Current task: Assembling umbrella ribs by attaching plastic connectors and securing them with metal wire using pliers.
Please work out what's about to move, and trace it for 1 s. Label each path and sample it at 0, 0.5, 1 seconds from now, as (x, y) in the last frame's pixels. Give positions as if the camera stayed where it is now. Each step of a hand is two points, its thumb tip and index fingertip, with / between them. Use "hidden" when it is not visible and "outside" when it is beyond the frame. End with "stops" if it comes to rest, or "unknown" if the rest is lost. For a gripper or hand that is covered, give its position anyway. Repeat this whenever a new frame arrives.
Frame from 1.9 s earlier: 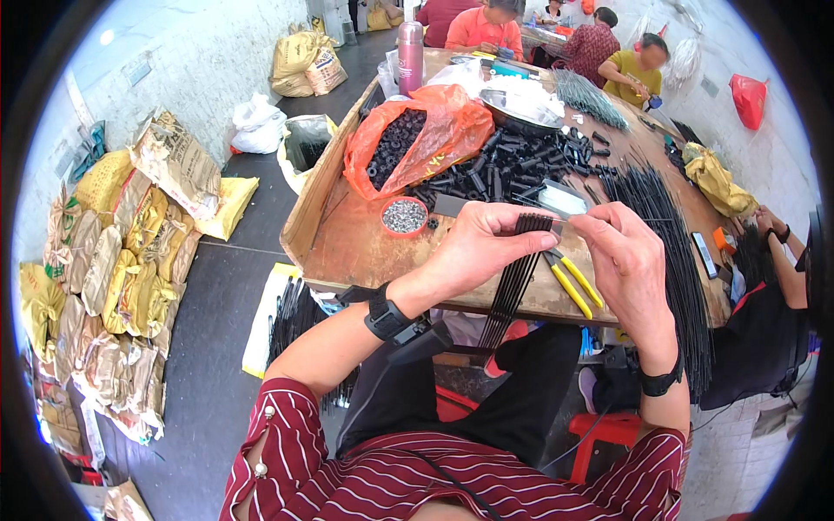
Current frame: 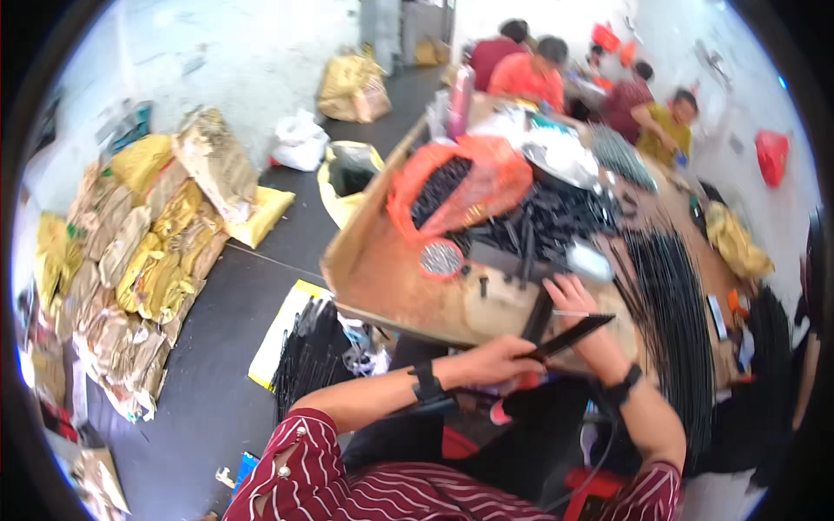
bundle of black umbrella ribs: (547, 346) (464, 265) (442, 302)
left hand: (540, 366)/(546, 362) (511, 298)/(524, 301) (400, 215)/(417, 220)
right hand: (560, 308)/(551, 283) (557, 275)/(544, 262) (487, 377)/(486, 391)

